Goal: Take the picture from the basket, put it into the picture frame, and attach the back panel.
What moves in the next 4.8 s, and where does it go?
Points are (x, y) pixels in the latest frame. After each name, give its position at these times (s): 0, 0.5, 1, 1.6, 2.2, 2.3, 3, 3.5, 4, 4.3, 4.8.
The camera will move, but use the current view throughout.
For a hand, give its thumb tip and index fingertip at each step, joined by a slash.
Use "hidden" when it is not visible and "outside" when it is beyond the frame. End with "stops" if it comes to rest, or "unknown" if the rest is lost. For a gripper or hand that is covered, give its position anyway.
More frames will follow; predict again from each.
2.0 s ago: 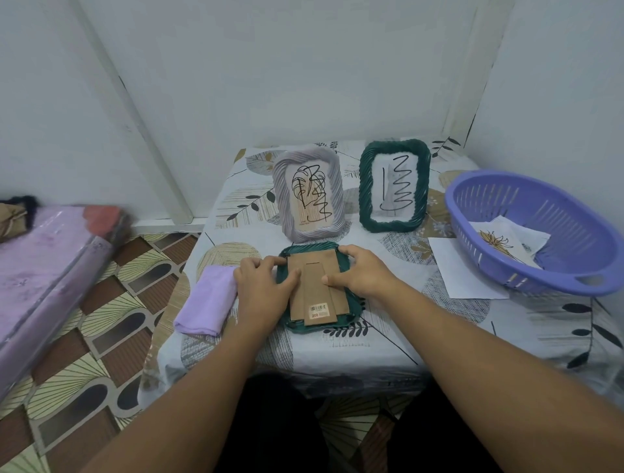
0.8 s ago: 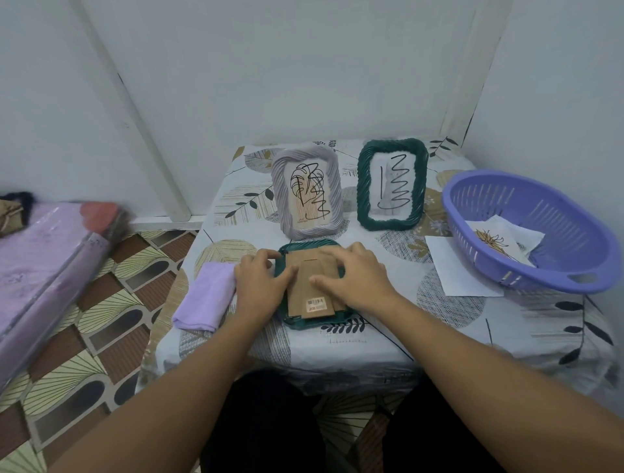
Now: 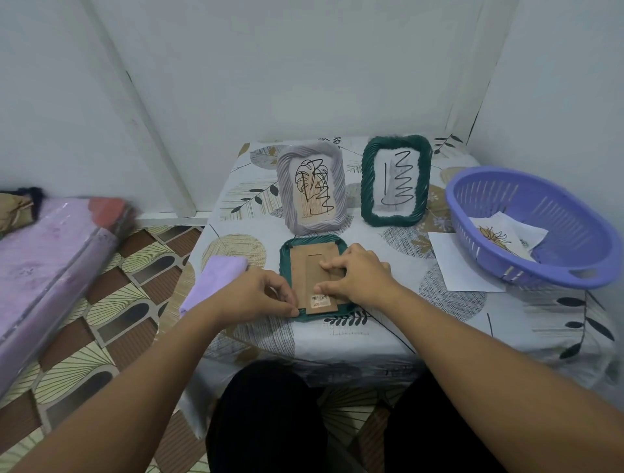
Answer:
green picture frame: (316, 278) (316, 278) (317, 278) (319, 277) (319, 277) (319, 278) (319, 278) (319, 278) (320, 277) (319, 277) (305, 267)
brown cardboard back panel: (317, 277) (316, 278) (317, 277) (318, 277) (320, 277) (321, 277) (321, 277) (321, 277) (319, 276) (319, 274) (300, 277)
left hand: (300, 315)/(293, 310) (298, 312)/(292, 310) (297, 297)/(293, 301) (320, 285)/(318, 270) (319, 285)/(317, 274) (319, 285)/(317, 275) (318, 285)/(317, 274) (319, 285)/(316, 272) (294, 274)/(282, 272) (287, 268)/(283, 270) (335, 225)/(314, 247)
right hand: (311, 287)/(320, 261) (311, 286)/(320, 261) (311, 286)/(320, 261) (329, 290)/(327, 276) (343, 307)/(347, 295) (345, 306)/(349, 298) (345, 303)/(349, 295) (344, 300)/(345, 294) (348, 266)/(359, 255) (348, 271)/(351, 270) (356, 229)/(328, 244)

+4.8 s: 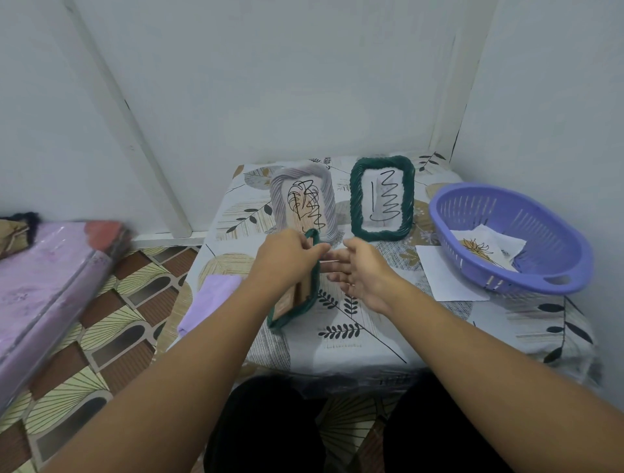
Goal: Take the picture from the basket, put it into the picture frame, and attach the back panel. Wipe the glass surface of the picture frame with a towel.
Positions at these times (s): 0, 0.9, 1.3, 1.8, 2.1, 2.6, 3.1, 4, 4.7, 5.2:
green picture frame: (297, 283) (306, 275) (324, 291) (323, 293) (323, 298) stops
lilac towel: (208, 301) (208, 301) (208, 301) (208, 301) (212, 307) (206, 291) (221, 283) (247, 285) (269, 297) (286, 299)
left hand: (325, 242)/(306, 264) (276, 262)/(273, 268) (293, 279)/(286, 291) (289, 277)/(278, 285) (243, 275)/(227, 277) (225, 265)/(223, 271) (253, 261)/(251, 265) (278, 253)/(284, 234) (286, 243)/(281, 225) (297, 236)/(291, 235)
right hand: (346, 245)/(320, 260) (339, 267)/(338, 259) (342, 281)/(348, 268) (342, 281)/(348, 266) (321, 270)/(318, 265) (270, 278)/(270, 271) (277, 268)/(283, 260) (289, 258)/(289, 252) (300, 236)/(302, 237) (298, 229)/(297, 227)

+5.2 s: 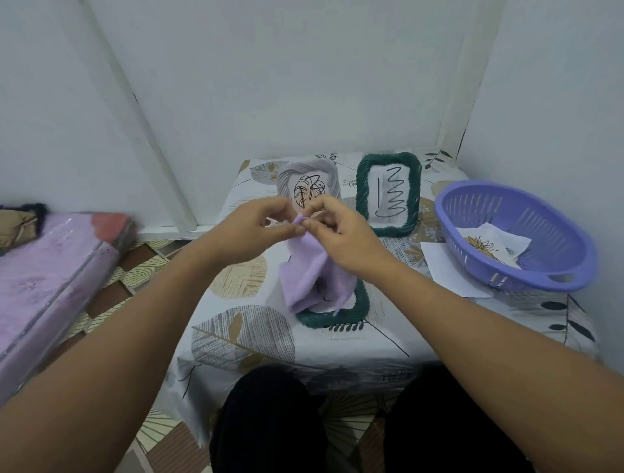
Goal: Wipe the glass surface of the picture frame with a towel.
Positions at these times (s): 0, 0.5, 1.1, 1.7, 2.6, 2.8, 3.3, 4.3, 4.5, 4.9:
lilac towel: (314, 271) (310, 259) (390, 230) (376, 273) (377, 283) stops
left hand: (305, 229)/(298, 228) (288, 214)/(277, 204) (366, 198)/(363, 202) (344, 245)/(344, 248) (297, 251)/(290, 249) (301, 265)/(292, 252) (299, 266)/(292, 256) stops
right hand: (305, 222)/(304, 220) (316, 227)/(327, 232) (412, 160)/(414, 169) (354, 259)/(357, 248) (346, 255)/(353, 257) (339, 249)/(340, 248) (323, 254)/(327, 259) (311, 260)/(317, 260) (312, 264)/(315, 271) (313, 264)/(311, 264)

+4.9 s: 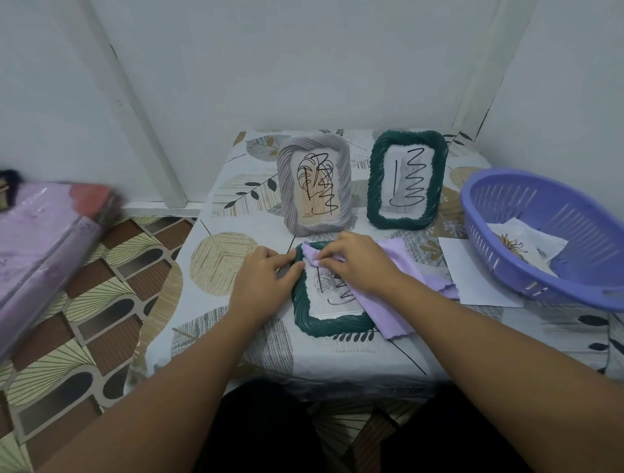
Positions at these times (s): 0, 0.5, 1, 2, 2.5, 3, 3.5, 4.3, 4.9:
lilac towel: (389, 288) (388, 289) (384, 287) (388, 292) (395, 297) (393, 297) (392, 297) (392, 297) (397, 301)
right hand: (316, 259)/(314, 258) (315, 259)/(314, 259) (310, 255)/(312, 255) (314, 263)/(315, 262) (315, 273)/(316, 273) (315, 272)/(315, 272) (317, 275)/(317, 275) (317, 276)/(317, 276) (318, 286)/(320, 286)

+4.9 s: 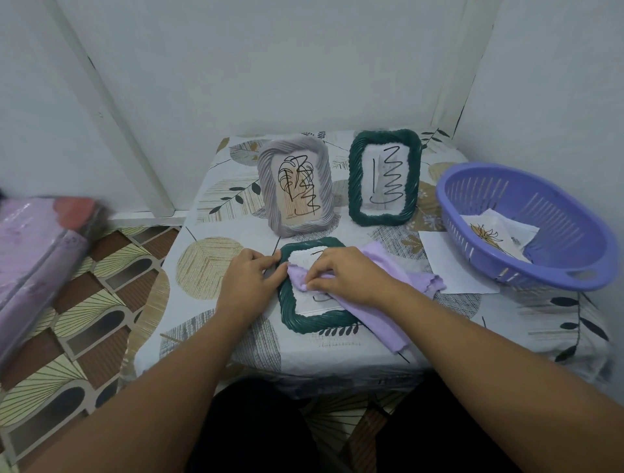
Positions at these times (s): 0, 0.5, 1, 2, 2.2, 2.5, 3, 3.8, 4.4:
lilac towel: (379, 295) (373, 283) (370, 284) (366, 281) (365, 285) (364, 283) (366, 284) (368, 286) (374, 288)
right hand: (303, 285)/(305, 284) (332, 230)/(333, 233) (314, 250)/(314, 250) (318, 246)/(315, 249) (311, 252)/(307, 253) (312, 249)/(309, 250) (319, 248)/(317, 251) (321, 248)/(319, 250) (323, 253)/(320, 254)

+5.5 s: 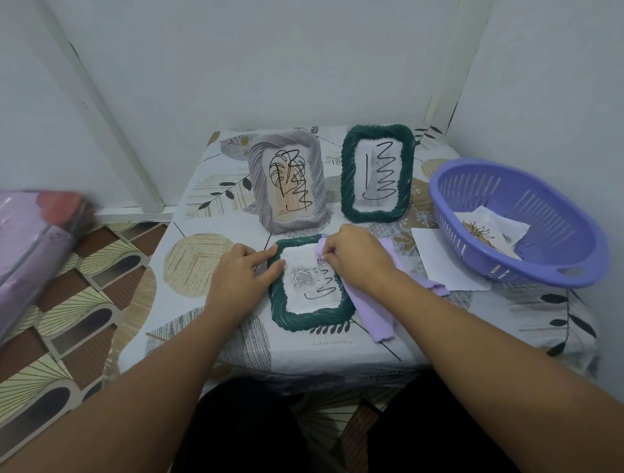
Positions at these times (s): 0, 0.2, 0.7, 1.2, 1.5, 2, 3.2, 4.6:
lilac towel: (375, 290) (378, 292) (377, 293) (380, 295) (382, 297) (375, 292) (388, 302) (388, 310)
right hand: (330, 252)/(323, 259) (333, 257)/(329, 265) (317, 261)/(315, 263) (314, 268)/(313, 268) (316, 270)/(314, 270) (323, 248)/(320, 252) (318, 280)/(318, 280) (335, 274)/(328, 281)

